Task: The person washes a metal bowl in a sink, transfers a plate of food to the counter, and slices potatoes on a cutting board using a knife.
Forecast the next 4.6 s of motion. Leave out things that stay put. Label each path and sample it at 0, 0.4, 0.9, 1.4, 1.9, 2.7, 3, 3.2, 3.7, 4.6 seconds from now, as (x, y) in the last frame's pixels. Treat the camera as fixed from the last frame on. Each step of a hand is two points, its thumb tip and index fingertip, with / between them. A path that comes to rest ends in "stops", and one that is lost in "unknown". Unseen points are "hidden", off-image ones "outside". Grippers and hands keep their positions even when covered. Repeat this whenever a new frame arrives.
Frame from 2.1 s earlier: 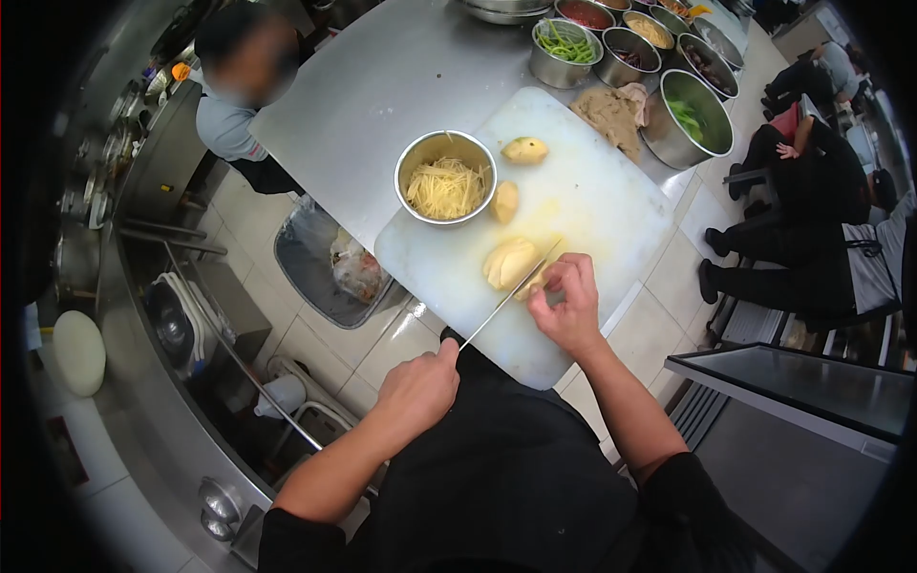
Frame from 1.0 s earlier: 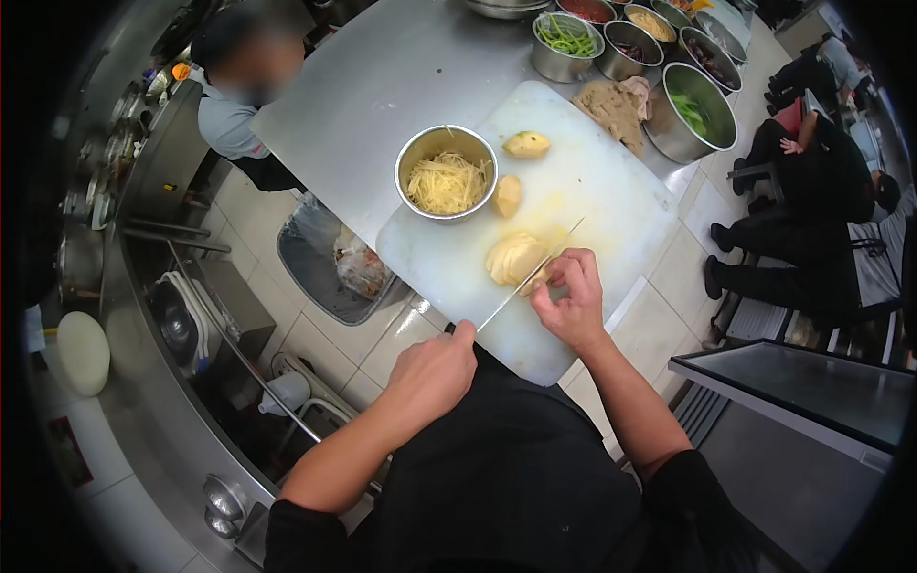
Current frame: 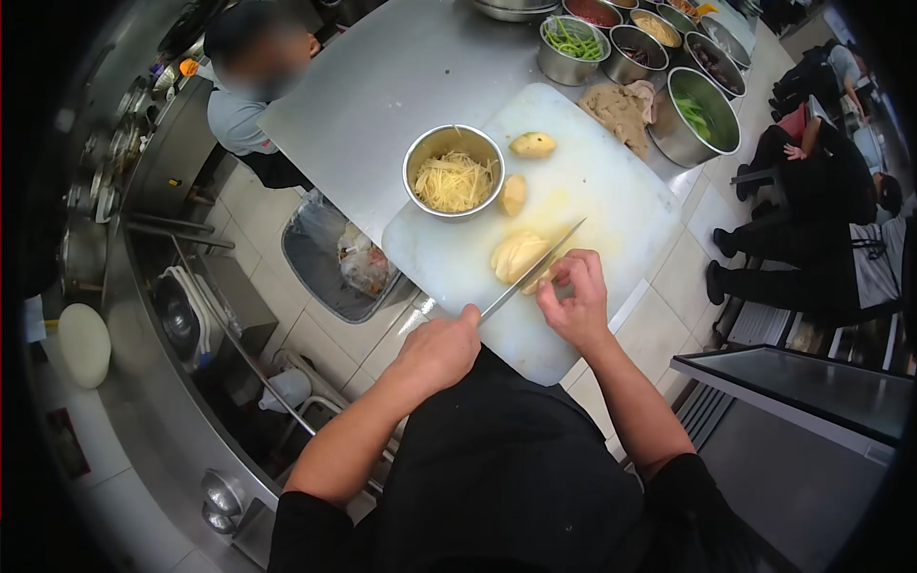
kitchen knife: (519, 285) (520, 288) (428, 341) (434, 331) (428, 338) (429, 340) (426, 345) (428, 342) (429, 340) (436, 322)
peeled potato piece: (539, 281) (569, 257) (584, 238) stops
left hand: (469, 335)/(461, 328) (471, 342)/(462, 335) (388, 401)/(377, 401) (394, 382)/(392, 385) (385, 391)/(381, 394) (393, 395)/(384, 400) (392, 399)/(383, 399) (393, 398)/(385, 400) (396, 400)/(386, 399) (398, 384)/(387, 380)
right hand: (544, 283)/(555, 270) (560, 282)/(579, 260) (531, 264)/(534, 251) (518, 251)/(525, 238) (537, 250)/(540, 247) (507, 295)/(518, 234) (524, 291)/(534, 262) (526, 288)/(539, 278) (509, 293)/(520, 237) (502, 291)/(529, 240)

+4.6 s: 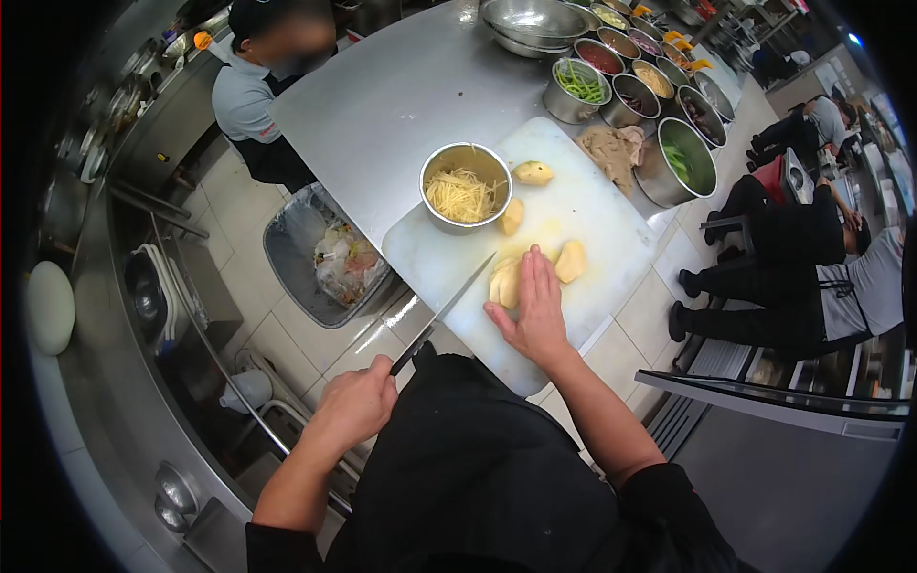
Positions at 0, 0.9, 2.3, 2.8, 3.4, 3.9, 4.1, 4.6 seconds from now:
kitchen knife: (433, 324) (418, 316) (504, 328) (502, 333) (513, 319) (512, 320) (508, 329) (519, 311)
peeled potato piece: (570, 262) (570, 262) (539, 304) stops
left hand: (391, 382)/(379, 377) (380, 376)/(370, 370) (462, 387)/(454, 380) (460, 393)/(450, 385) (472, 377)/(462, 370) (468, 379)/(459, 372) (463, 387)/(453, 379) (478, 364)/(468, 360)
right hand: (494, 302)/(524, 256) (532, 301)/(538, 263) (547, 314)/(554, 294) stops

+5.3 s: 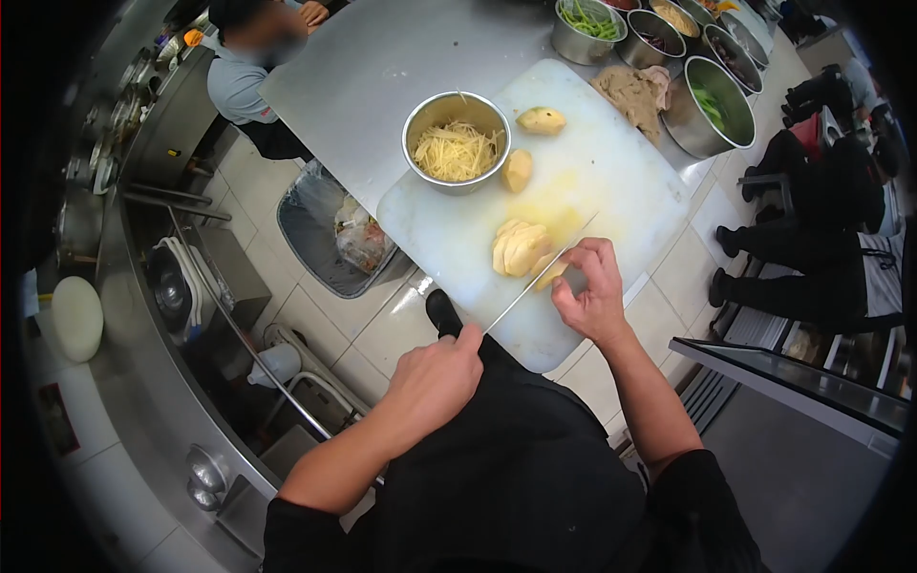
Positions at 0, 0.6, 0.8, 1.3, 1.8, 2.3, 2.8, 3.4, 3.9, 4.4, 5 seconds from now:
kitchen knife: (524, 291) (538, 274) (533, 279) (513, 306) (530, 278) (508, 310) (520, 296) (541, 272) (529, 281) (509, 308) (534, 283)
left hand: (473, 356)/(462, 350) (488, 336)/(478, 329) (485, 339)/(475, 331) (456, 371)/(445, 364) (478, 340)/(468, 333) (453, 371)/(441, 364) (461, 359)/(451, 351) (488, 331)/(479, 322) (479, 338)/(469, 330) (454, 367)/(442, 359) (482, 342)/(472, 331)

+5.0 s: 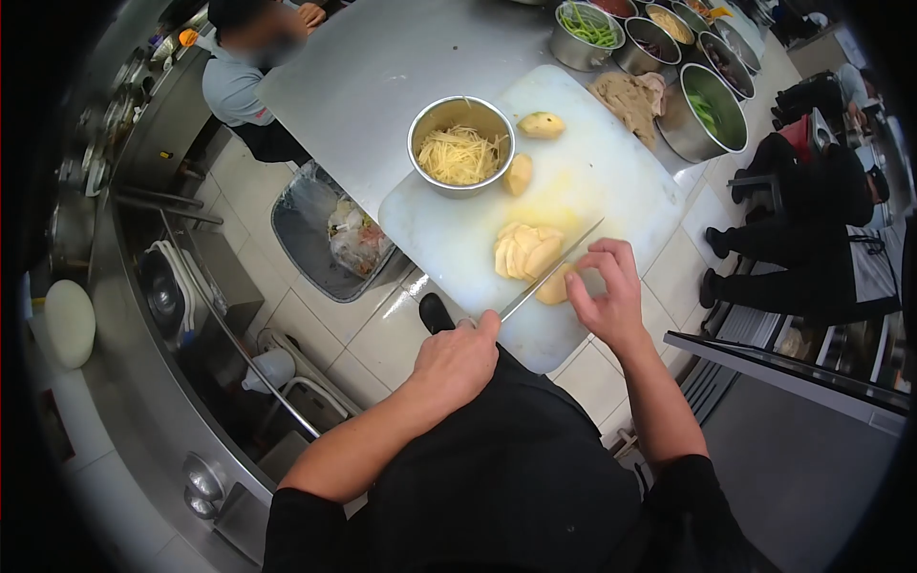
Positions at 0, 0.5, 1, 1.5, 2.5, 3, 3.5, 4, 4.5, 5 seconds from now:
kitchen knife: (536, 285) (525, 287) (525, 288) (485, 311) (434, 329) (441, 335) (443, 335) (470, 329) (466, 330) (463, 328)
left hand: (486, 343)/(476, 333) (481, 335)/(473, 327) (479, 337)/(470, 329) (437, 370)/(428, 366) (389, 400)/(379, 396) (399, 400)/(390, 395) (399, 402)/(390, 397) (422, 389)/(412, 383) (417, 387)/(407, 381) (412, 390)/(402, 384)
right hand: (570, 280)/(580, 264) (538, 239)/(540, 234) (543, 240)/(543, 237) (545, 229)/(548, 226) (537, 254)/(527, 241) (526, 243)/(529, 242) (554, 255)/(555, 252) (556, 223)/(545, 212) (558, 230)/(542, 221) (590, 217)/(583, 212)

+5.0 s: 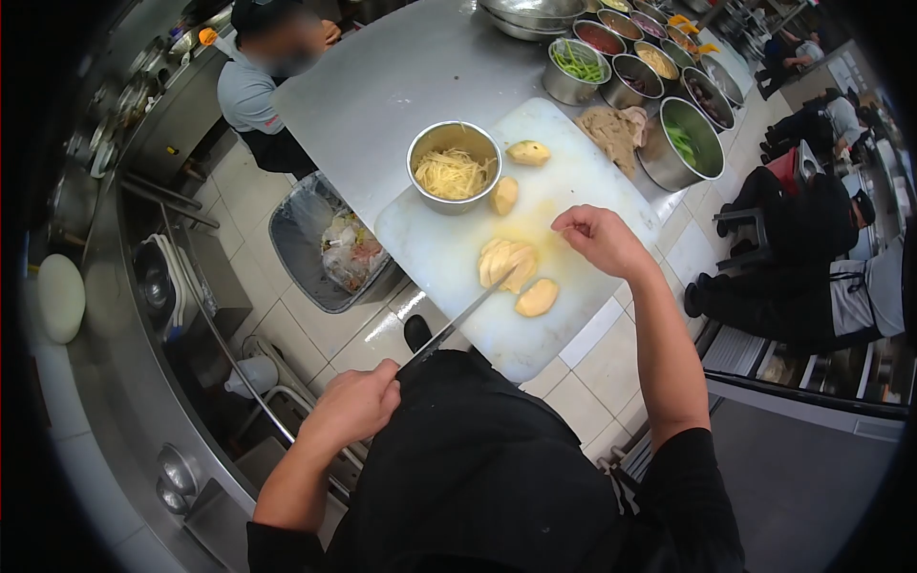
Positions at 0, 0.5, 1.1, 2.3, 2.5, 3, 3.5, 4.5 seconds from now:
kitchen knife: (446, 331) (423, 321) (422, 310) (438, 338) (438, 338) (435, 340) (447, 335) (438, 328)
left hand: (394, 386)/(385, 380) (379, 381)/(371, 376) (380, 377)/(372, 371) (386, 397)/(378, 391) (387, 398)/(378, 392) (384, 402)/(375, 395) (400, 384)/(390, 379) (391, 387)/(383, 381)
right hand: (568, 236)/(562, 232) (530, 278)/(513, 273) (524, 266)/(526, 238) (524, 279)/(533, 271) (524, 283)/(532, 278) (535, 277)/(534, 258) (524, 244)/(520, 243) (534, 289)/(537, 271)

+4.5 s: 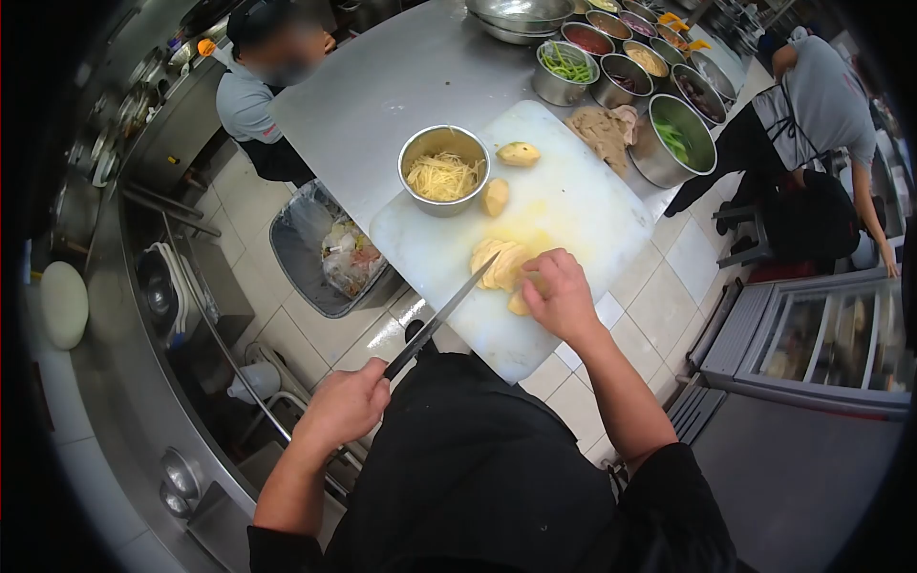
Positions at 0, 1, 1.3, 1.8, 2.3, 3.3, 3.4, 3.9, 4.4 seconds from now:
kitchen knife: (431, 327) (473, 331) (469, 337) (477, 329) (481, 326) (501, 312) (508, 301) (495, 315) (495, 318)
peeled potato piece: (523, 299) (535, 283) stops
left hand: (385, 385)/(378, 380) (425, 382)/(416, 377) (423, 385)/(415, 382) (428, 382)/(420, 377) (438, 379)/(431, 371) (455, 368)/(446, 360) (462, 357)/(454, 351) (445, 372)/(435, 366) (443, 375)/(433, 369)
right hand: (526, 287)/(528, 270) (539, 293)/(549, 278) (528, 305)/(544, 281) (523, 307)/(543, 281) (534, 297)/(541, 279) stops

